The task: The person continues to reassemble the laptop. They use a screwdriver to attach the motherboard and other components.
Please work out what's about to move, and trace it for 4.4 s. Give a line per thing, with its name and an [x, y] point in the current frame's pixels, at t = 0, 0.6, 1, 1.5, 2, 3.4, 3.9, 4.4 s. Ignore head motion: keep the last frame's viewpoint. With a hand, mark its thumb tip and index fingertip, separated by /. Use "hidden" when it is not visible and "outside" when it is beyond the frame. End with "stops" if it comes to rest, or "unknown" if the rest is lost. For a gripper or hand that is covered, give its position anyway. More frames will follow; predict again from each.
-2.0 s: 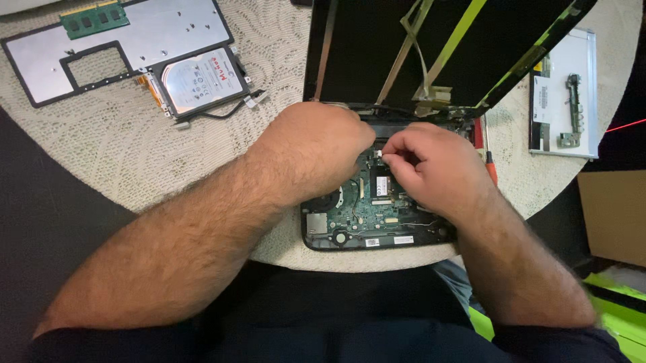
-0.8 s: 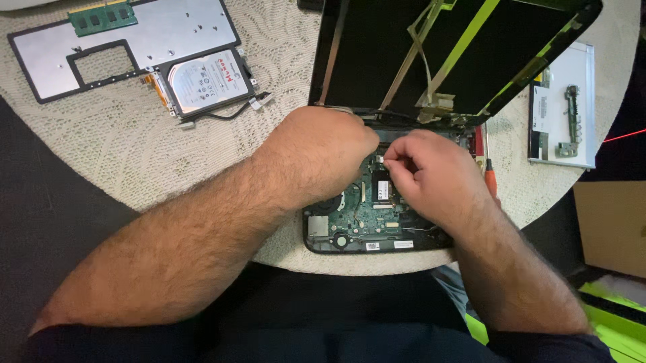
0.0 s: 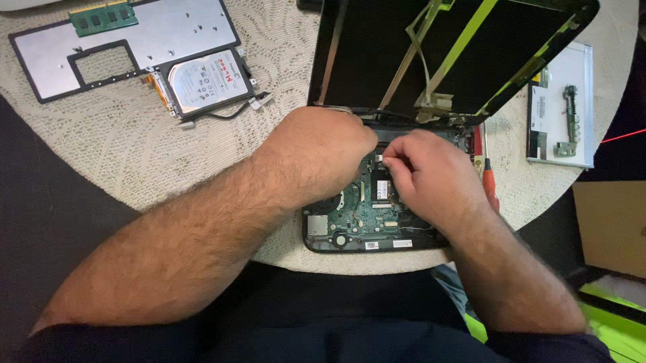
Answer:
left hand: [354, 158]/[351, 155] [354, 163]/[351, 154] [353, 163]/[351, 154] [353, 159]/[352, 152] [351, 155]/[350, 156] [368, 218]/[369, 191] [337, 243]/[328, 207] [333, 234]/[325, 196]
right hand: [388, 160]/[391, 158] [390, 161]/[392, 158] [390, 163]/[393, 158] [389, 162]/[393, 157] [384, 159]/[385, 158] [465, 224]/[470, 214] [454, 226]/[461, 219] [450, 223]/[457, 230]

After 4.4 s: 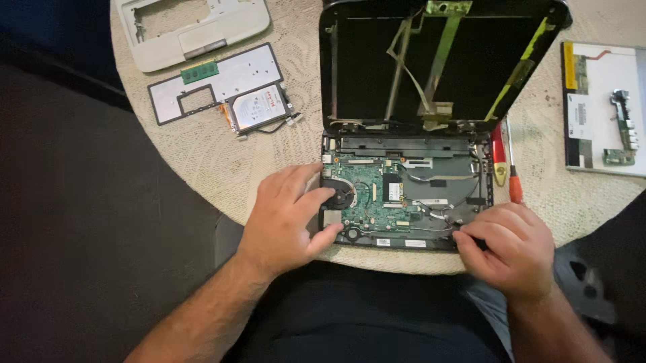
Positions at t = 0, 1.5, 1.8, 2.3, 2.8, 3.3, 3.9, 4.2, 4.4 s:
green RAM module: [200, 73] [200, 73] [200, 73] [200, 73] [200, 73] [202, 76] [205, 77] [196, 66] [225, 90]
left hand: [339, 226]/[331, 192] [337, 164]/[328, 139] [336, 181]/[326, 146] [325, 206]/[325, 181] [231, 129]/[230, 100] [194, 85]/[203, 68] [196, 88]/[206, 67] [194, 78]/[197, 62] [232, 104]/[233, 91]

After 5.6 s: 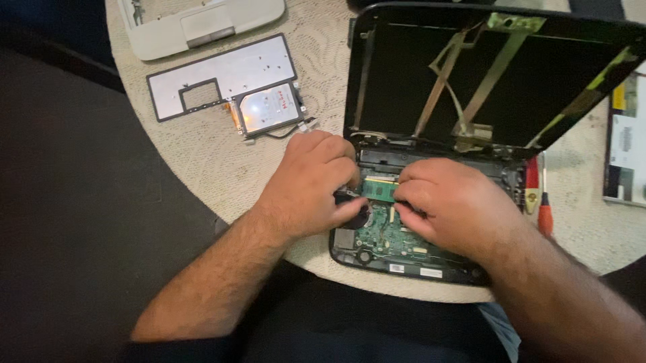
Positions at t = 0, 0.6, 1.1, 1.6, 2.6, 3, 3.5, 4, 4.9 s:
left hand: [367, 202]/[347, 187] [362, 196]/[352, 189] [361, 189]/[349, 189] [360, 190]/[349, 188] [363, 199]/[363, 170] [365, 196]/[361, 172] [352, 199]/[364, 171] [351, 187]/[364, 172] [354, 186]/[363, 171]
right hand: [393, 208]/[401, 199] [389, 206]/[400, 201] [388, 207]/[402, 207] [391, 203]/[403, 201] [398, 198]/[401, 193] [397, 199]/[400, 195] [401, 199]/[388, 194] [410, 194]/[386, 186] [406, 195]/[404, 180]

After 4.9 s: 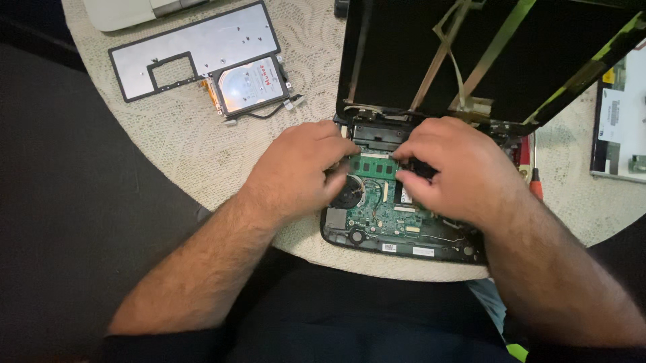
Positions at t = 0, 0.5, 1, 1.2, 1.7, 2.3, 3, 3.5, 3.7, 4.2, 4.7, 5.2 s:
left hand: [347, 168]/[356, 151] [353, 171]/[353, 151] [354, 174]/[351, 152] [355, 176]/[353, 153] [354, 173]/[340, 165] [354, 174]/[338, 176] [355, 173]/[337, 172] [353, 200]/[351, 186] [348, 233]/[348, 219] [353, 233]/[352, 224] [352, 232]/[345, 225] [348, 231]/[344, 223]
right hand: [400, 175]/[398, 160] [393, 181]/[395, 155] [393, 183]/[397, 157] [392, 182]/[398, 157] [401, 168]/[403, 162] [398, 171]/[403, 162] [413, 173]/[419, 160] [585, 220]/[587, 224] [543, 221]/[550, 218] [541, 217]/[546, 217] [535, 211]/[539, 212] [530, 213]/[529, 212]

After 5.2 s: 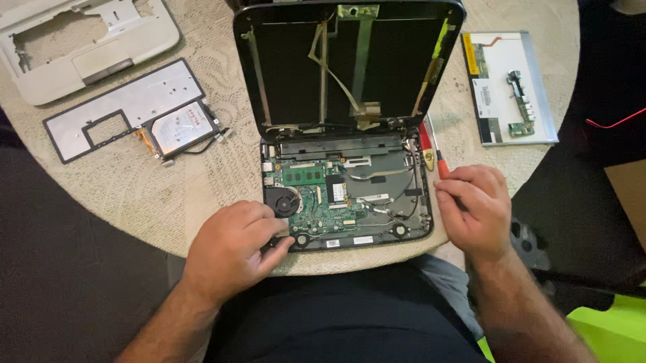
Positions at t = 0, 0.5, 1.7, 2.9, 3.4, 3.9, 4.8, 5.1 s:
right hand: [436, 188]/[436, 187] [349, 190]/[353, 186] [413, 209]/[412, 205] [395, 214]/[396, 208] [390, 211]/[390, 209] [389, 211]/[391, 213] [426, 198]/[425, 175] [442, 197]/[434, 182]

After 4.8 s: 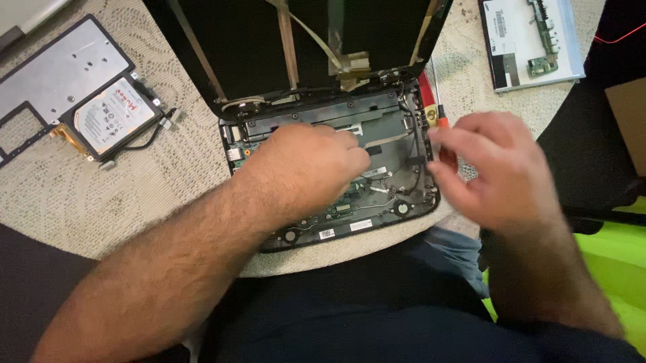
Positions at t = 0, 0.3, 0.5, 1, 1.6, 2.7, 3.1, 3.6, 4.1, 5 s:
orange-handled screwdriver: [441, 111] [441, 111] [448, 115] [484, 265] [453, 285] [450, 292] [524, 155] [450, 129] stops
left hand: [336, 173]/[338, 177] [323, 176]/[333, 185] [324, 177]/[330, 186] [327, 176]/[334, 183] [324, 174]/[335, 183] [335, 173]/[336, 181] [342, 179]/[335, 184] [341, 186]/[335, 186] [317, 189]/[307, 186] [317, 184]/[315, 179]
right hand: [429, 169]/[427, 142] [447, 164]/[436, 145] [451, 195]/[448, 161] [517, 308]/[561, 315] [468, 305]/[495, 322] [460, 317]/[461, 318] [502, 190]/[509, 183] [443, 186]/[453, 154] [358, 186]/[359, 187] [359, 187]/[358, 182]

